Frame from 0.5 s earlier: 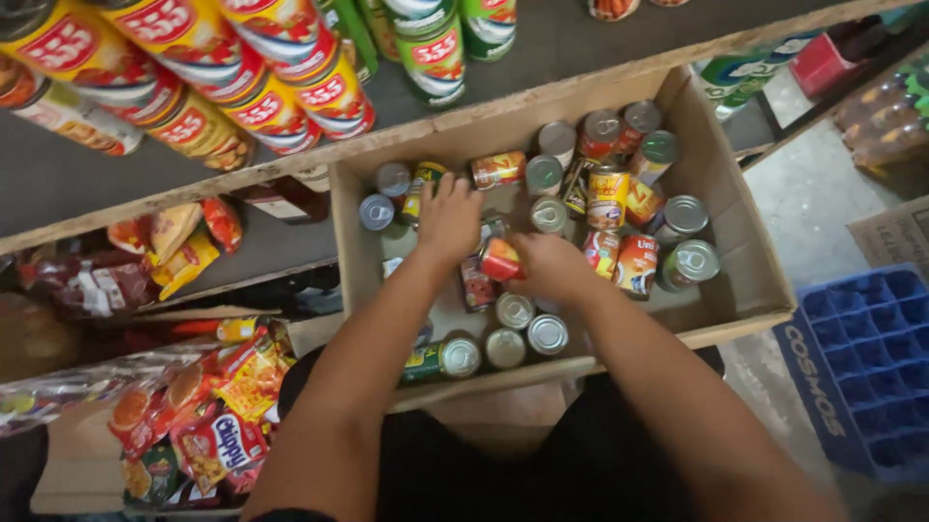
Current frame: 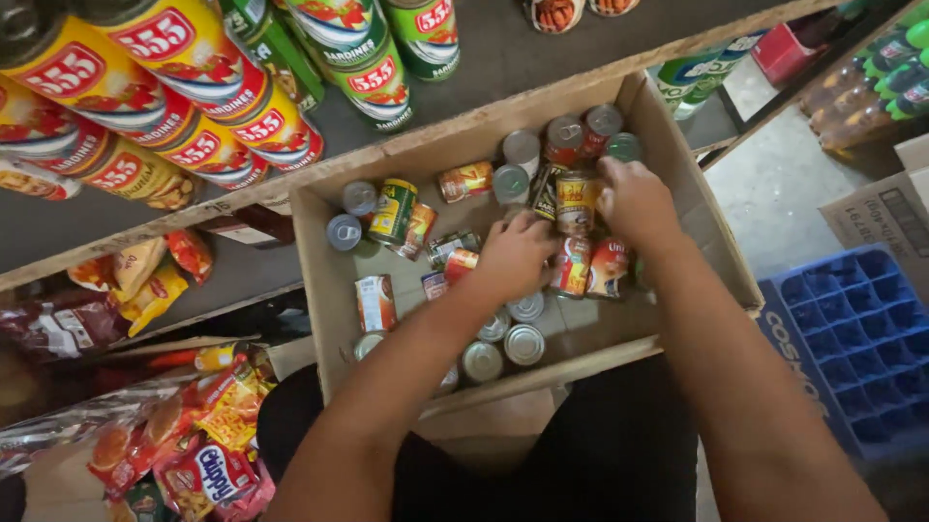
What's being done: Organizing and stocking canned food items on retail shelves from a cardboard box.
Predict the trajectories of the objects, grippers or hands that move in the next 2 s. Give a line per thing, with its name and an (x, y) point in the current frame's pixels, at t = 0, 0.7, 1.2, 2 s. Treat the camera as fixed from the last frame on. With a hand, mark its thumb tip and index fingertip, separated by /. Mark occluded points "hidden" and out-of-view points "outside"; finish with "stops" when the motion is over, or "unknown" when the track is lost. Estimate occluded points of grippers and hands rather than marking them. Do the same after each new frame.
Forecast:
small yellow and brown can: (518, 222) (482, 209) (475, 204) (475, 204)
red-orange Uni-Pak can: (572, 267) (572, 267) (564, 259) (551, 248)
left hand: (554, 267)/(564, 235) (529, 241)/(528, 232) (548, 260)/(544, 233) (587, 151)/(574, 130)
right hand: (606, 194)/(602, 167) (591, 220)/(590, 206) (574, 268)/(591, 212) (561, 265)/(576, 244)

